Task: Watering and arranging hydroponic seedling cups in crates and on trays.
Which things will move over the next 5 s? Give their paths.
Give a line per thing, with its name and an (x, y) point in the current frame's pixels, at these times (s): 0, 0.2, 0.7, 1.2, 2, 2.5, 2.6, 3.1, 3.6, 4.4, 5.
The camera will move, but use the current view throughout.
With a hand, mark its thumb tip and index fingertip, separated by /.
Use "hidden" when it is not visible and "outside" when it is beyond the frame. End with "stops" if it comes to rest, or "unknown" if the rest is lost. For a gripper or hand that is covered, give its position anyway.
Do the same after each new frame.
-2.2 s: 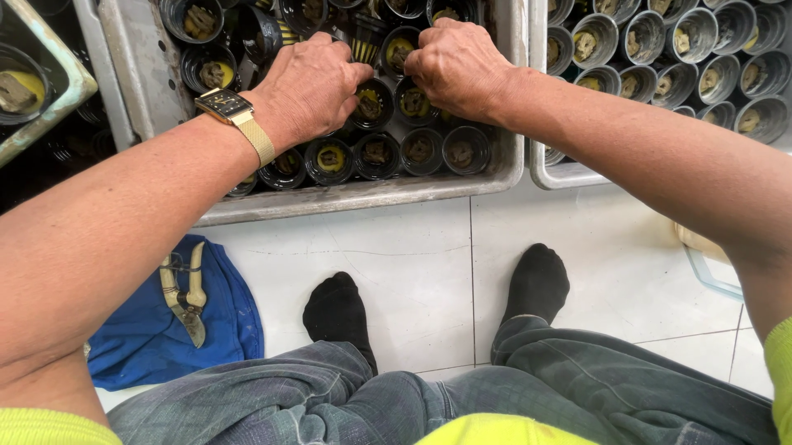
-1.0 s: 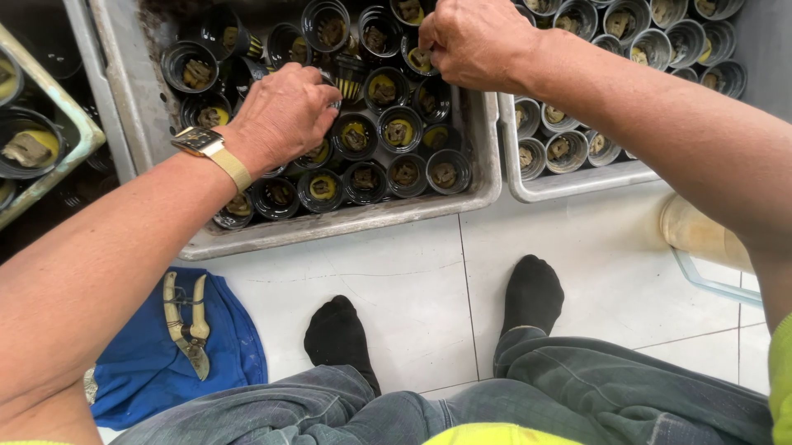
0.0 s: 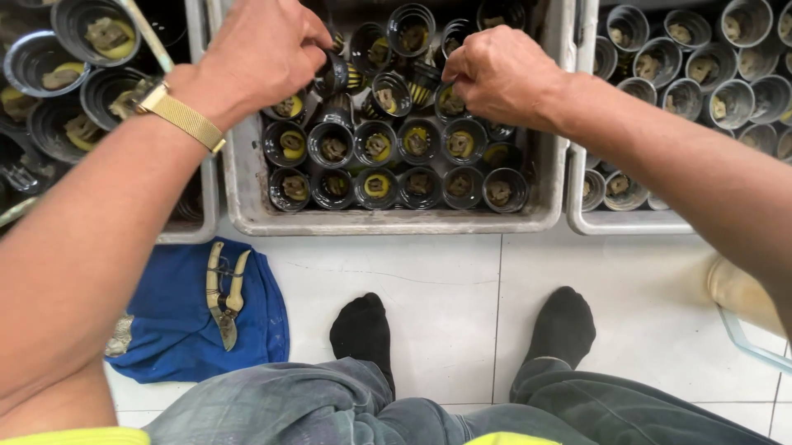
black net cup with seedling plug: (390, 95) (388, 93) hidden hidden hidden hidden hidden (340, 102) stops
left hand: (315, 53)/(328, 40) (313, 90)/(319, 84) (314, 125)/(319, 121) (325, 123)/(326, 110) (318, 119)/(327, 100) (324, 136)/(320, 114) (325, 136)/(322, 119) (312, 118)/(312, 111) outside (152, 42)/(160, 36) (272, 109)/(276, 90)
right hand: (469, 83)/(451, 78) (405, 85)/(396, 84) (352, 106)/(341, 108) (365, 108)/(356, 112) (359, 106)/(355, 97) (353, 90)/(350, 82) (353, 88)/(350, 79) (357, 73)/(347, 63) (337, 13)/(332, 9) (256, 13)/(254, 17) (270, 35)/(264, 26)

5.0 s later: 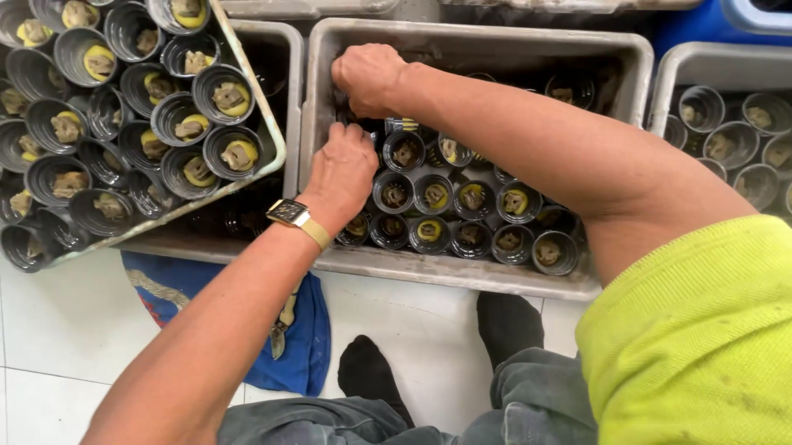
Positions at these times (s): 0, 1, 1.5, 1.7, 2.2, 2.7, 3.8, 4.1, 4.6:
black net cup with yellow sponge: (401, 126) (401, 126) (401, 126) (401, 126) (401, 126) (401, 126) (401, 126) (386, 137) (380, 135)
black net cup with yellow sponge: (361, 133) (366, 139) (366, 136) hidden hidden hidden hidden (355, 154) (355, 154)
left hand: (357, 163)/(363, 147) (365, 170)/(370, 165) (366, 163)/(371, 156) (363, 151)/(369, 117) (366, 148)/(379, 116) (358, 151)/(374, 114) (383, 151)/(373, 149) (390, 189)/(385, 169) (392, 205)/(382, 181)
right hand: (364, 99)/(360, 90) (373, 78)/(369, 73) (373, 73)/(369, 67) (371, 76)/(368, 66) (394, 81)/(389, 75) (419, 76)/(409, 69) (426, 99)/(414, 98) (399, 129)/(371, 129) (395, 140)/(371, 145)

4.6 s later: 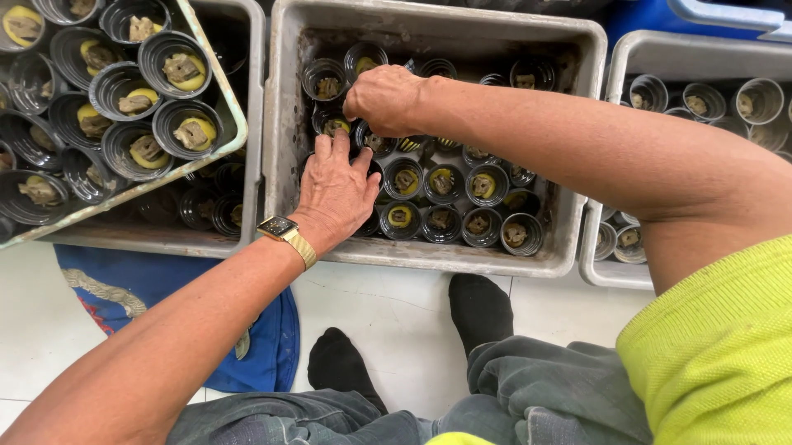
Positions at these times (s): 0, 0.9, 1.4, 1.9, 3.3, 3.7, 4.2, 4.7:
left hand: (377, 179)/(364, 155) (376, 178)/(371, 150) (373, 178)/(371, 147) (372, 179)/(370, 152) (372, 176)/(365, 138) (349, 164)/(352, 137) (337, 170)/(339, 150) (343, 150)/(337, 150)
right hand: (375, 112)/(350, 119) (384, 101)/(365, 106) (380, 97)/(371, 100) (379, 89)/(369, 90) (473, 87)/(456, 95) (458, 92)/(443, 90) (448, 94)/(436, 96) (449, 88)/(439, 89)

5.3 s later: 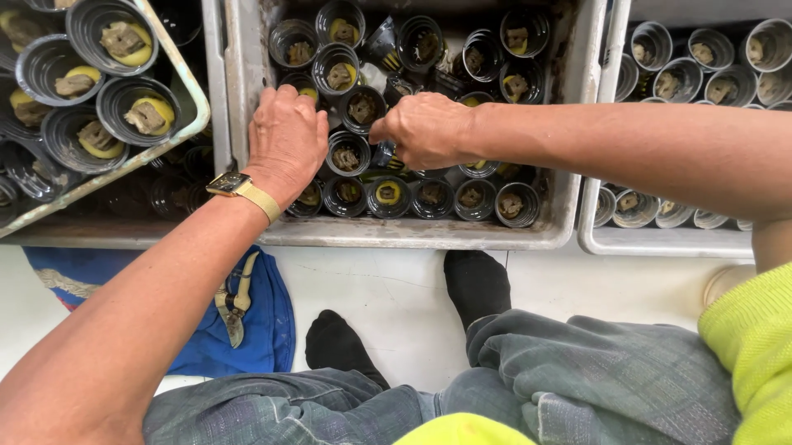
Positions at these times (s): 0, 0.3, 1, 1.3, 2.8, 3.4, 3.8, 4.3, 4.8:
black net cup with seedling plug: (346, 155) (346, 155) (346, 155) (346, 155) hidden (336, 138) (340, 140) (344, 146) (346, 144)
left hand: (323, 116)/(310, 115) (318, 119)/(309, 122) (319, 126)/(312, 131) (319, 126)/(314, 124) (340, 147)/(336, 139) (327, 173)/(328, 172) (323, 174)/(327, 170) (336, 181)/(325, 180) (345, 174)/(332, 175)
right hand: (414, 142)/(369, 133) (414, 137)/(390, 136) (413, 129)/(399, 135) (408, 125)/(396, 133) (409, 130)/(397, 135) (405, 124)/(407, 126) (412, 115)/(398, 121) (415, 119)/(388, 102) (411, 120)/(393, 115)

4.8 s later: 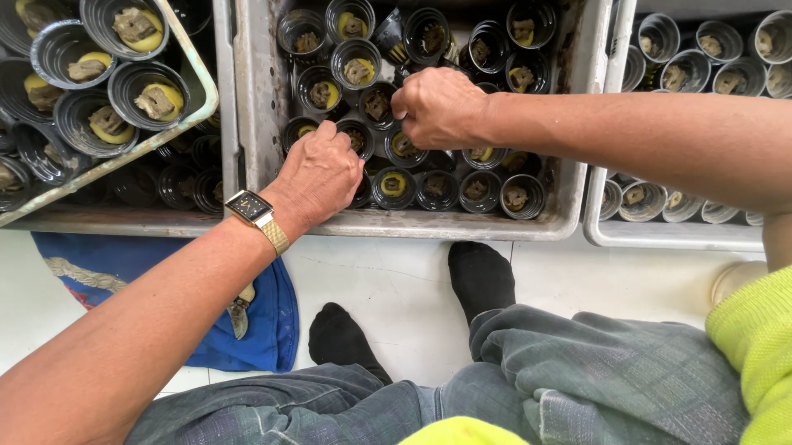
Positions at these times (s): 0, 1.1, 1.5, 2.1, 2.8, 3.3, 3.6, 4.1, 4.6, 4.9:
black net cup with yellow sponge: hidden hidden hidden (414, 104) (414, 104) (414, 104) (414, 104) (403, 98) (402, 87) (400, 81)
black net cup with yellow sponge: (319, 91) (325, 95) (325, 102) (295, 105) stops
left hand: (353, 169)/(340, 171) (337, 167)/(370, 124) (338, 164)/(370, 126) (345, 165)/(369, 120) (346, 162)/(369, 117) (345, 162)/(363, 120) (344, 160)/(357, 125) (343, 156)/(354, 122) (372, 139)/(393, 98) (364, 139)/(386, 94)
right hand: (420, 116)/(402, 111) (407, 100)/(425, 103) (413, 82)/(428, 88) (397, 52)/(383, 47) (383, 49)/(384, 52) (386, 42)/(391, 60) (423, 64)/(417, 63) (424, 90)/(424, 87) (439, 130)/(425, 108) (430, 110)/(426, 98)

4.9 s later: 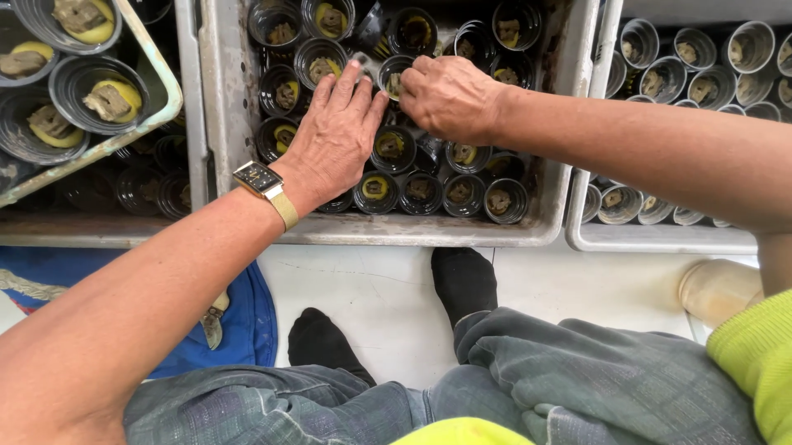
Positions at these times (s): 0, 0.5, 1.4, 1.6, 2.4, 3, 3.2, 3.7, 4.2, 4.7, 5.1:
black net cup with yellow sponge: (397, 77) (381, 53) (374, 59) stops
black net cup with yellow sponge: (370, 30) (370, 30) (391, 29) (390, 17) (398, 19) (407, 20) stops
black net cup with yellow sponge: (428, 153) (428, 153) (428, 153) (428, 153) (428, 153) (437, 155) (436, 146) (440, 130) stops
left hand: (358, 136)/(380, 90) (363, 146)/(375, 116) (381, 143)/(383, 89) (379, 143)/(380, 88) (379, 137)/(381, 81) (385, 140)/(389, 117) (385, 141)/(386, 120) (382, 141)/(385, 122) (390, 142)/(404, 104) (409, 166)/(419, 130) (396, 133)/(398, 97)
right hand: (424, 108)/(420, 96) (403, 88)/(400, 74) (414, 34)/(408, 19) (414, 35)/(415, 27) (421, 42)/(414, 35) (437, 149)/(451, 133) (449, 133)/(462, 128) (450, 102)/(448, 104) (444, 97)/(430, 98) (466, 41)/(446, 42) (442, 67)/(438, 64)

